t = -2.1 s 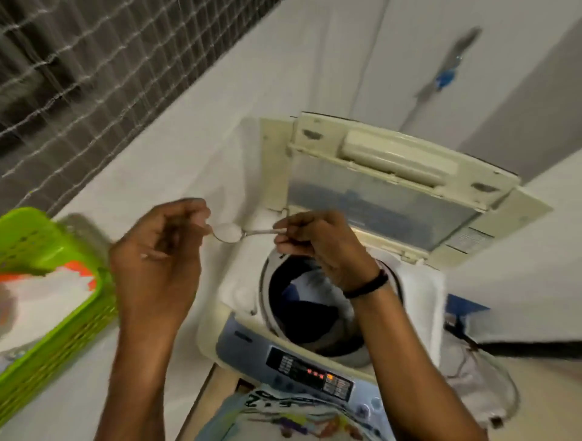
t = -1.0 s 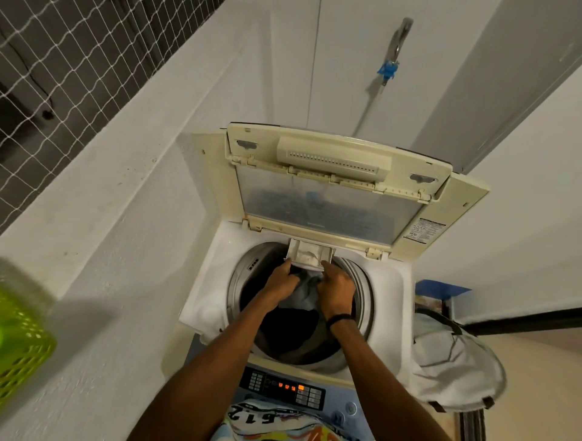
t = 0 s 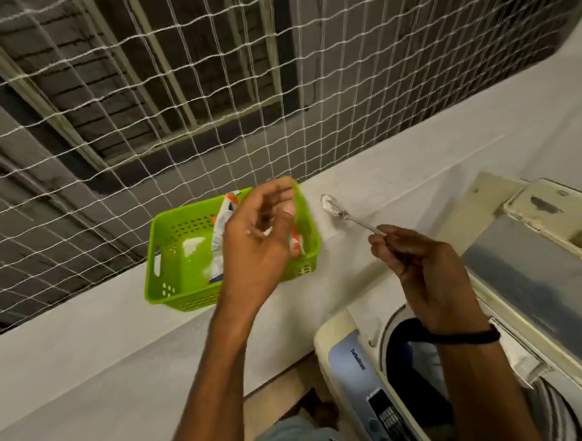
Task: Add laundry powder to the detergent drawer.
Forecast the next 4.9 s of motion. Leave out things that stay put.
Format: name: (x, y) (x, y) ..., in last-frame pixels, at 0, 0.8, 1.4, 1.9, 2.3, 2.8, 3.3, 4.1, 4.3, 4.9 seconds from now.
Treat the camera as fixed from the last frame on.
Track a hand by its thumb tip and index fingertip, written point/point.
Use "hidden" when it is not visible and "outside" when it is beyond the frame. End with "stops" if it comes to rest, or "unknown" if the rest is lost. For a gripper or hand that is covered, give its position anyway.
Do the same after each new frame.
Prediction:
metal spoon: (350, 218) (254, 237) (256, 257) (265, 234) (271, 230) (320, 221) (435, 257) (546, 372) (543, 371) (528, 367)
white and orange laundry powder bag: (238, 238) (248, 244) (244, 241) (248, 237) (286, 243) stops
left hand: (290, 205)/(291, 184) (221, 235)/(220, 222) (223, 235)/(221, 231) (232, 234)/(229, 229) (212, 234)/(210, 202) (270, 195)/(276, 171) (414, 224)/(424, 213) (482, 349)/(489, 328) (479, 353)/(484, 330) (478, 353)/(485, 329)
right hand: (390, 245)/(379, 234) (267, 223)/(269, 225) (260, 234)/(265, 243) (297, 213)/(288, 222) (312, 217)/(302, 222) (371, 216)/(355, 218) (497, 291)/(477, 278) (554, 396)/(551, 381) (539, 397)/(546, 376) (528, 397)/(531, 375)

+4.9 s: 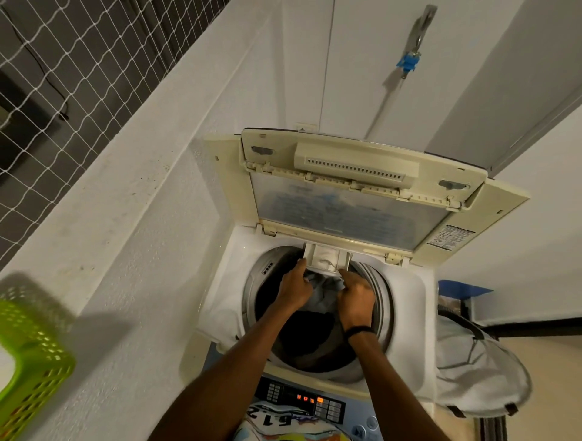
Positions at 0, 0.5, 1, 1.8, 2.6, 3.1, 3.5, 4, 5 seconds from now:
metal spoon: (335, 268) (335, 266) (258, 262) outside outside outside outside (10, 335) (344, 257)
left hand: (306, 282)/(304, 258) (298, 274)/(293, 253) (202, 262)/(198, 242) outside outside outside outside outside (294, 273)/(295, 266)
right hand: (344, 289)/(339, 272) (347, 277)/(344, 268) (279, 276)/(273, 270) outside outside outside outside (97, 289)/(68, 301) (360, 275)/(356, 264)

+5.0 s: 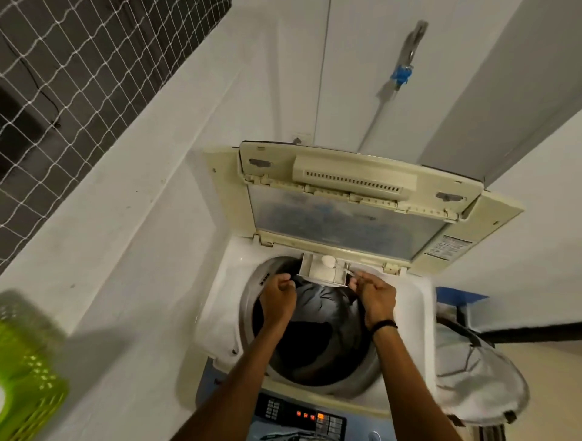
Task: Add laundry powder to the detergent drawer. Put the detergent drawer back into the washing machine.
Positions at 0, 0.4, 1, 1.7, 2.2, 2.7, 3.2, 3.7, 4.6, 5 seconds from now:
metal spoon: (342, 268) (337, 272) (335, 271) (161, 305) outside outside hidden hidden hidden hidden
left hand: (292, 285)/(292, 278) (302, 283)/(308, 279) (287, 278)/(282, 268) (79, 330)/(62, 314) outside outside outside (279, 290)/(277, 287) (314, 277)/(310, 274) (314, 270)/(312, 267)
right hand: (359, 286)/(354, 275) (349, 296)/(344, 277) (347, 290)/(342, 270) (213, 306)/(199, 297) outside outside (107, 338)/(84, 337) (324, 295)/(325, 299) (331, 279)/(338, 273) (334, 274)/(340, 269)

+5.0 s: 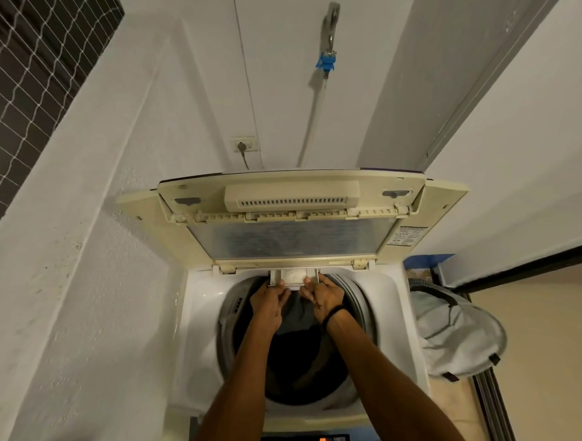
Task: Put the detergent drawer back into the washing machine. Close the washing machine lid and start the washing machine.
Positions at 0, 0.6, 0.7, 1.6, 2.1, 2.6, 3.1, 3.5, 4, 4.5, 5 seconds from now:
white detergent drawer: (295, 277) (295, 274) (294, 275) (294, 273) (293, 273) (294, 272) (294, 273) (286, 274) (294, 290) (294, 290) hidden
folding washing machine lid: (295, 224) (295, 224) (295, 224) (295, 224) (295, 224) (295, 224) (295, 224) (295, 224) (295, 224) (294, 232) (295, 288)
left hand: (285, 285)/(282, 281) (286, 277)/(284, 279) (285, 276)/(283, 278) (285, 274)/(283, 277) (283, 273)/(283, 275) (285, 274)/(283, 274) (281, 274)/(279, 275) (264, 267)/(268, 269) (238, 189)/(219, 171) (270, 177)/(256, 187) (281, 292)/(254, 309)
right hand: (306, 283)/(311, 276) (302, 275)/(301, 280) (300, 275)/(301, 280) (300, 274)/(301, 279) (300, 273)/(301, 282) (301, 271)/(303, 279) (303, 280)/(305, 281) (299, 269)/(298, 280) (297, 195)/(298, 186) (291, 186)/(308, 186) (290, 320)/(310, 301)

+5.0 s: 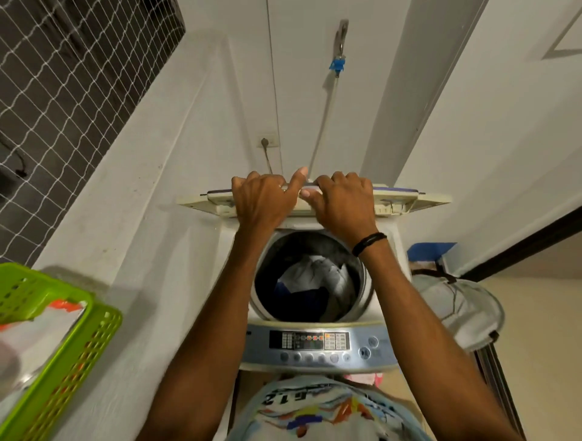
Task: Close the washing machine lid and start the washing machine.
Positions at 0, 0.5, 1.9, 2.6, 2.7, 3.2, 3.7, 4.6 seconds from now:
folding washing machine lid: (309, 202) (307, 255) (310, 259) stops
left hand: (301, 176)/(281, 204) (307, 307)/(288, 319) (316, 375)/(269, 332) (305, 370)/(256, 331) (305, 370)/(257, 331) (306, 370)/(262, 328) stops
right hand: (306, 195)/(320, 194) (318, 316)/(316, 309) (348, 385)/(358, 346) (342, 385)/(347, 353) (338, 383)/(347, 353) (352, 393)/(376, 354) (358, 392)/(375, 354) (347, 388)/(372, 349)

